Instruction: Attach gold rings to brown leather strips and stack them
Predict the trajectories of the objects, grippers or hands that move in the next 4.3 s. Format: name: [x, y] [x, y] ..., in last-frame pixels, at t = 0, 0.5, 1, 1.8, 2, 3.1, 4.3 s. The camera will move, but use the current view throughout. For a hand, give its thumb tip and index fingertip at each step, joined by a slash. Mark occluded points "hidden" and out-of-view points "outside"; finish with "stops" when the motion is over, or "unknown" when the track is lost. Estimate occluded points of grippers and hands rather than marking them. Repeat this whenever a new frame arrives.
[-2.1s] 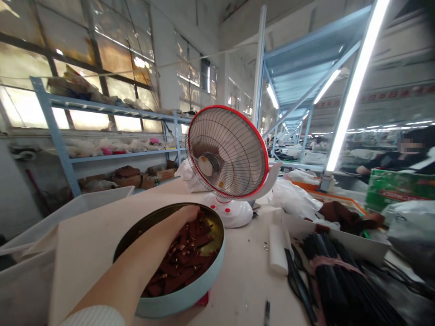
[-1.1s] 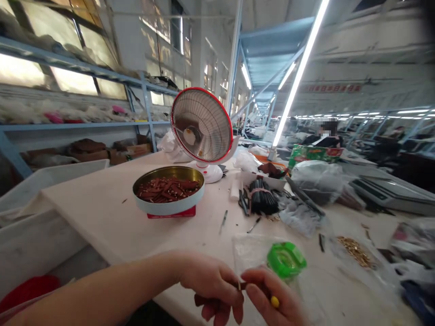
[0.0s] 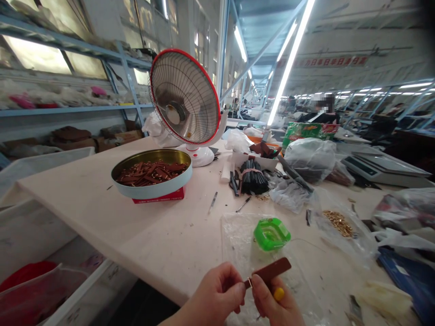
brown leather strip with gold ring: [271, 271] [269, 283] [269, 285] [267, 287] [269, 285] [277, 304] [258, 265]
small yellow-handled screwdriver: [279, 293] [269, 304] [280, 308] [276, 312] [282, 309] outside [310, 286]
left hand: [246, 288]/[239, 290] [239, 291]/[236, 298] [242, 303]/[241, 311] [244, 308]/[245, 320] [249, 319]/outside [250, 314]/[249, 320] [249, 275]/[245, 276]
right hand: [254, 273]/[252, 283] [246, 288]/[244, 291] [254, 296]/[248, 300] [252, 296]/[248, 304] [257, 298]/[253, 307] [259, 306]/[253, 306] [300, 266]/[289, 278]

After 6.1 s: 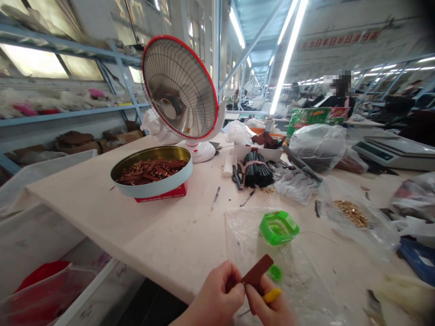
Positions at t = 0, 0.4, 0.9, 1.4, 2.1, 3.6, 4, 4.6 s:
brown leather strip with gold ring: [257, 271] [213, 239] stops
brown leather strip with gold ring: hidden hidden hidden hidden [275, 280] [286, 310] [281, 296] [262, 262]
small yellow-handled screwdriver: [272, 295] hidden hidden hidden [287, 322] hidden hidden [329, 287]
left hand: [235, 280]/[234, 281] [190, 213]/[189, 216] [170, 172]/[168, 172] [240, 313]/[251, 314] [249, 313]/[243, 318] outside/[247, 322] [256, 316]/[257, 322] [254, 268]/[250, 278]

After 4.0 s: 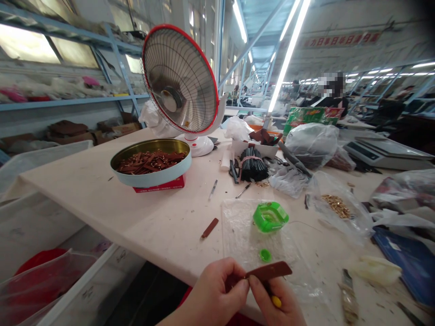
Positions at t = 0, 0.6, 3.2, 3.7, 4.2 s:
brown leather strip with gold ring: [269, 271] [254, 247] [201, 221] stops
left hand: [247, 283]/[248, 288] [247, 248]/[243, 256] [166, 157]/[167, 158] [189, 180]/[195, 182] [248, 266]/[243, 259]

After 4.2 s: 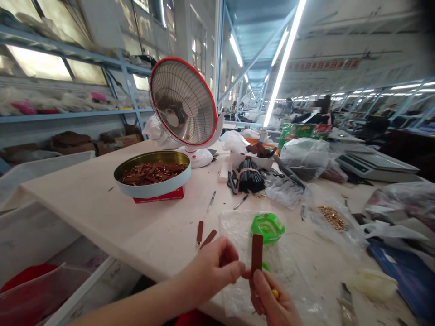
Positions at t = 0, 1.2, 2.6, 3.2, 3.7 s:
brown leather strip with gold ring: hidden [260, 264] [272, 282] [250, 255] [251, 257]
small yellow-handled screwdriver: hidden [266, 287] hidden [296, 268] [297, 272]
left hand: [245, 274]/[240, 267] [237, 279]/[235, 281] [247, 290]/[247, 289] [240, 260]/[239, 264] [241, 261]/[239, 267]

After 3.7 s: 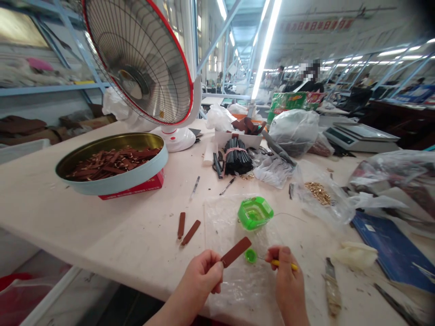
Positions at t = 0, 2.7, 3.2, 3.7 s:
brown leather strip with gold ring: [236, 252] [192, 232] stops
brown leather strip with gold ring: hidden hidden [153, 153] [245, 275]
left hand: [222, 264]/[220, 271] [128, 152]/[127, 151] [143, 163]/[146, 165] [208, 299]/[203, 295]

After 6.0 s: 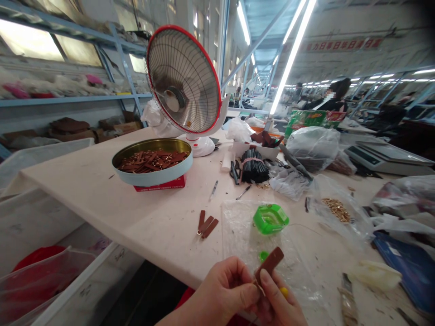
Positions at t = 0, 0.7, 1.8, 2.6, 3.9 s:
brown leather strip with gold ring: [269, 264] [259, 260] [276, 273] [261, 259] [266, 261]
small yellow-handled screwdriver: [283, 292] [272, 281] [282, 307] [278, 282] [312, 293]
left hand: [263, 290]/[249, 288] [251, 281]/[241, 283] [258, 279]/[244, 284] [249, 274]/[248, 277] [254, 276]/[249, 278]
right hand: [259, 270]/[256, 275] [253, 266]/[250, 280] [255, 277]/[253, 279] [263, 260]/[261, 279] [336, 276]/[304, 279]

